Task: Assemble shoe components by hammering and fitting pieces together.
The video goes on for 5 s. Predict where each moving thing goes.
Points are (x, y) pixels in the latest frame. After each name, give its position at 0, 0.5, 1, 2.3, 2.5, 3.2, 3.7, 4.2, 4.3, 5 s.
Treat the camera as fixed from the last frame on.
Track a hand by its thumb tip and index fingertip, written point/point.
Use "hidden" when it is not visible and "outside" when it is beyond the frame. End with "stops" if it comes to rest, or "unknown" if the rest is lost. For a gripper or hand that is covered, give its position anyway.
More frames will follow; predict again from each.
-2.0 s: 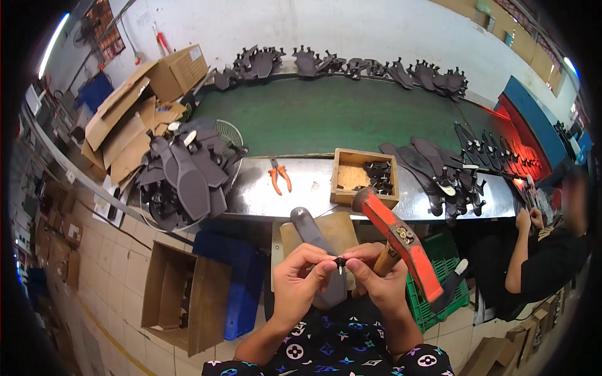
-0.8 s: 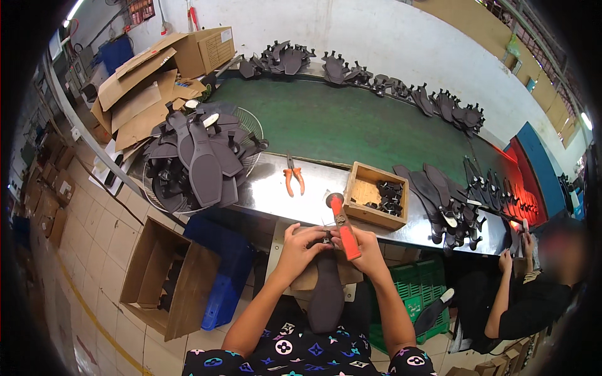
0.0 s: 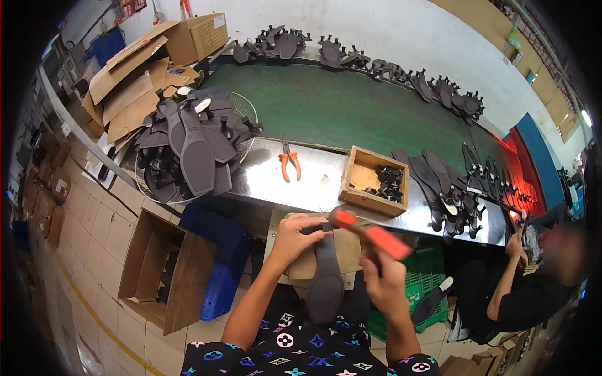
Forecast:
red-headed hammer with wooden handle: (372, 237) (359, 245) (334, 245) (325, 262) (325, 262) (325, 262) (325, 262) (385, 284) (407, 307) (442, 260)
dark gray heeled shoe sole: (325, 273) (324, 272) (333, 333) (300, 102) (231, 81) (219, 95) stops
dark gray heeled shoe sole: hidden hidden hidden hidden hidden (429, 173) (361, 179) (324, 261) (324, 252) (324, 252)
small black heel tip: (326, 227) (332, 258) (338, 298) hidden hidden hidden hidden hidden hidden hidden
left hand: (323, 234)/(324, 220) (325, 243)/(307, 199) (334, 314)/(341, 306) (246, 69)/(242, 84) (194, 61)/(186, 57) (319, 173)/(325, 154) (338, 200)/(333, 166) (312, 225)/(302, 202) (328, 216)/(325, 192) (391, 215)/(394, 204)
right hand: (360, 257)/(362, 239) (364, 265)/(364, 239) (348, 263)/(347, 238) (396, 251)/(399, 230) (425, 245)/(428, 236) (437, 176)/(441, 177) (374, 174)/(354, 159) (377, 298)/(385, 297) (392, 310)/(395, 314) (414, 269)/(412, 252)

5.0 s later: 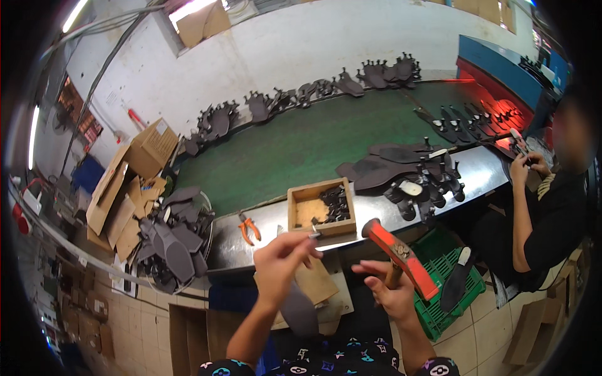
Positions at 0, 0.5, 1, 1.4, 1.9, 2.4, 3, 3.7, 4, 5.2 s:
red-headed hammer with wooden handle: (400, 258) (348, 282) (337, 269) (319, 244) (296, 254) (288, 270) (299, 261) (323, 266) (291, 299) (298, 301)
dark gray heeled shoe sole: (295, 303) (295, 303) (295, 303) (298, 292) (315, 303) (319, 307) (318, 304) (315, 329) (322, 375) outside
small black heel tip: (313, 236) (298, 314) (300, 289) (300, 274) (287, 265) (289, 266) (291, 267) (290, 302) (294, 339) (310, 369)
left hand: (312, 244)/(312, 232) (292, 314)/(286, 299) (284, 319)/(283, 300) (285, 264)/(270, 246) (290, 271)/(285, 261) (291, 274)/(287, 266) (292, 275)/(289, 263) (290, 313)/(294, 307) (291, 353)/(306, 352) (297, 372)/(310, 374)
right hand: (367, 280)/(365, 264) (296, 319)/(302, 306) (302, 313)/(300, 300) (300, 282)/(302, 269) (296, 268)/(292, 259) (302, 272)/(293, 264) (305, 297)/(296, 272) (319, 287)/(305, 265) (302, 313)/(288, 296) (324, 369)/(301, 350)

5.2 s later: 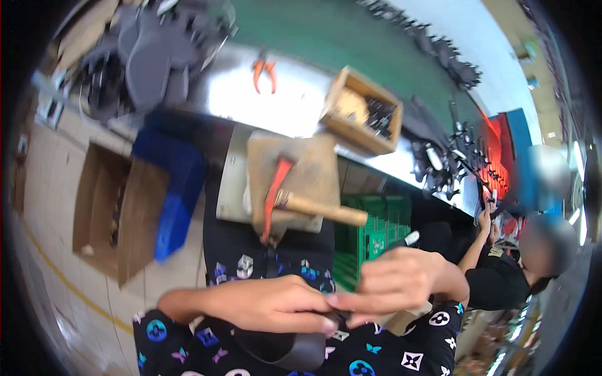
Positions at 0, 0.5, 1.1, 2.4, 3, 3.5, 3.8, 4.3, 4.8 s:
red-headed hammer with wooden handle: (295, 202) (295, 202) (295, 202) (363, 258) (439, 228) (437, 214) (450, 203) (423, 232) (367, 175)
dark gray heeled shoe sole: (287, 343) outside (205, 1) stops
dark gray heeled shoe sole: hidden (450, 135) (447, 106) (283, 193) stops
small black heel tip: hidden hidden hidden hidden hidden hidden (383, 183) (339, 231) (325, 194)
left hand: (328, 322)/(325, 320) outside (366, 140)/(390, 71) (357, 121)/(356, 122) (361, 116)/(361, 116) (353, 107)/(351, 106) (378, 179)/(376, 187) (319, 230)/(337, 250) (312, 207)/(319, 193)
right hand: (352, 318)/(338, 290) (446, 155)/(457, 155) (455, 102)/(448, 98) (347, 262)/(347, 259) (412, 215)/(413, 205) (413, 206)/(411, 194) (404, 206)/(403, 186) (336, 252)/(347, 218) (322, 212)/(326, 190)

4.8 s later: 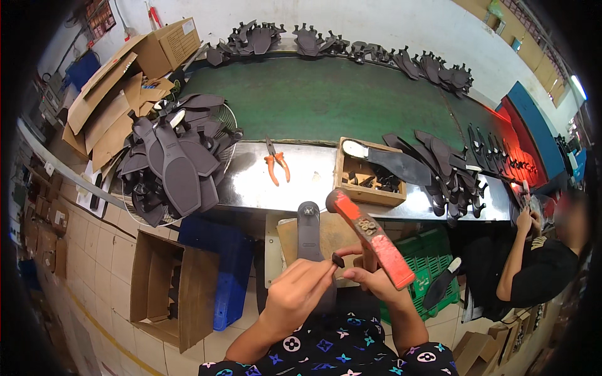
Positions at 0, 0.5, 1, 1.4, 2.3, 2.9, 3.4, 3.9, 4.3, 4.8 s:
red-headed hammer with wooden handle: (370, 235) (356, 202) (391, 228) (385, 256) (370, 200) (324, 212) (322, 225) (360, 234) (425, 268) (323, 251)
dark gray heeled shoe sole: (310, 246) (311, 264) (314, 261) (314, 261) (312, 265) (330, 281) (332, 283) (329, 279) (330, 274) (338, 353)
small black heel tip: (338, 260) (332, 226) (328, 253) (324, 277) (338, 220) hidden hidden (319, 231) (318, 229) (346, 314)
left hand: (329, 274)/(330, 262) (312, 219)/(302, 198) (297, 242)/(294, 234) (315, 276)/(323, 268) (312, 219)/(305, 206) (319, 237)/(313, 225) (319, 237)/(316, 225) (316, 241)/(316, 220) (321, 250)/(309, 211) (340, 331)/(350, 322)
right hand: (340, 274)/(340, 255) (334, 229)/(336, 226) (357, 246)/(352, 235) (340, 283)/(341, 265) (342, 226)/(343, 216) (331, 231)/(330, 223) (338, 239)/(335, 225) (358, 278)/(366, 244) (366, 278)/(374, 248) (349, 268)/(339, 247)

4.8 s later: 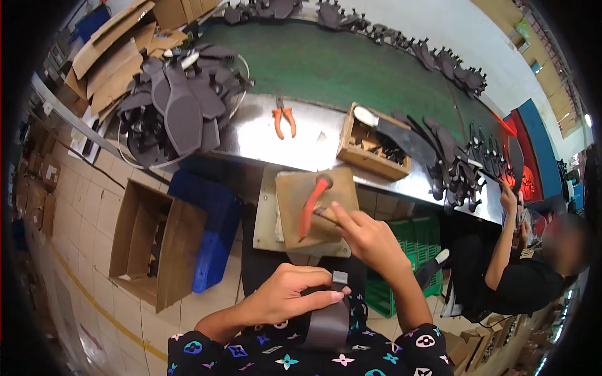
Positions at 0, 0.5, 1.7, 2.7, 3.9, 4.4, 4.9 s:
red-headed hammer with wooden handle: (320, 211) (318, 231) (318, 231) (378, 245) (372, 160) (330, 173) (329, 177)
dark gray heeled shoe sole: (329, 320) (332, 330) (170, 41) hidden hidden hidden hidden
dark gray heeled shoe sole: (397, 133) (397, 133) (390, 133) (300, 227) (303, 223) (326, 241) (328, 246)
small black heel tip: (340, 278) (350, 302) hidden hidden hidden hidden hidden
small black heel tip: hidden hidden hidden hidden (339, 178) (315, 186) hidden
left hand: (332, 296)/(342, 288) (348, 317)/(358, 327) (145, 41)/(128, 27) (299, 199)/(283, 178) (318, 171)/(312, 159) (318, 194)/(316, 181) (319, 196)/(319, 182)
right hand: (345, 232)/(338, 207) (374, 290)/(334, 300) (403, 159)/(423, 139) (382, 264)/(386, 265) (342, 183)/(343, 173) (330, 190)/(333, 181) (331, 193)/(333, 183)

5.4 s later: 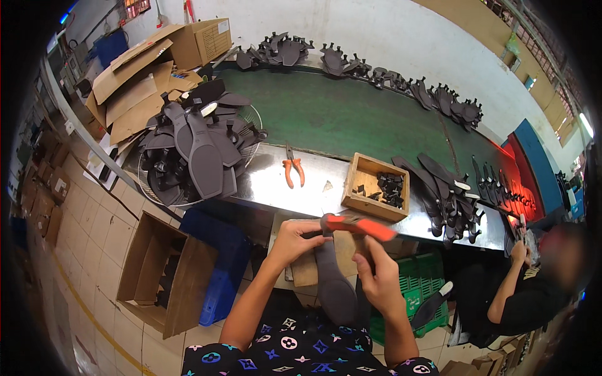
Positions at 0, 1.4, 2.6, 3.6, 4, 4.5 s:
red-headed hammer with wooden handle: (357, 228) (330, 263) stops
dark gray heeled shoe sole: (333, 280) (336, 349) (347, 357) (357, 361) (358, 370) (353, 357)
small black heel tip: hidden (348, 313) (362, 328) (365, 338) (367, 343) hidden
left hand: (325, 239)/(327, 227) (346, 326)/(356, 335) (355, 343)/(364, 353) (359, 343)/(363, 340) (363, 353)/(368, 347) (357, 338)/(361, 345)
right hand: (357, 256)/(363, 236) (356, 310)/(329, 311) (386, 318)/(346, 332) (365, 333)/(353, 328) (366, 344)/(356, 339) (365, 328)/(349, 322)

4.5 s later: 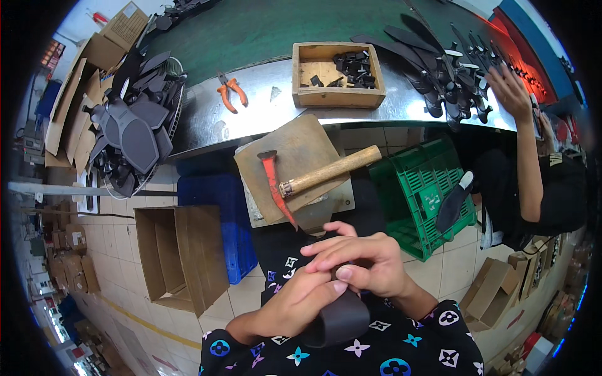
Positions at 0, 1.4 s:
dark gray heeled shoe sole: (339, 315) (128, 92)
left hand: (341, 286)/(355, 290) (133, 75)/(135, 76)
right hand: (344, 275)/(324, 266) (452, 145)/(443, 144)

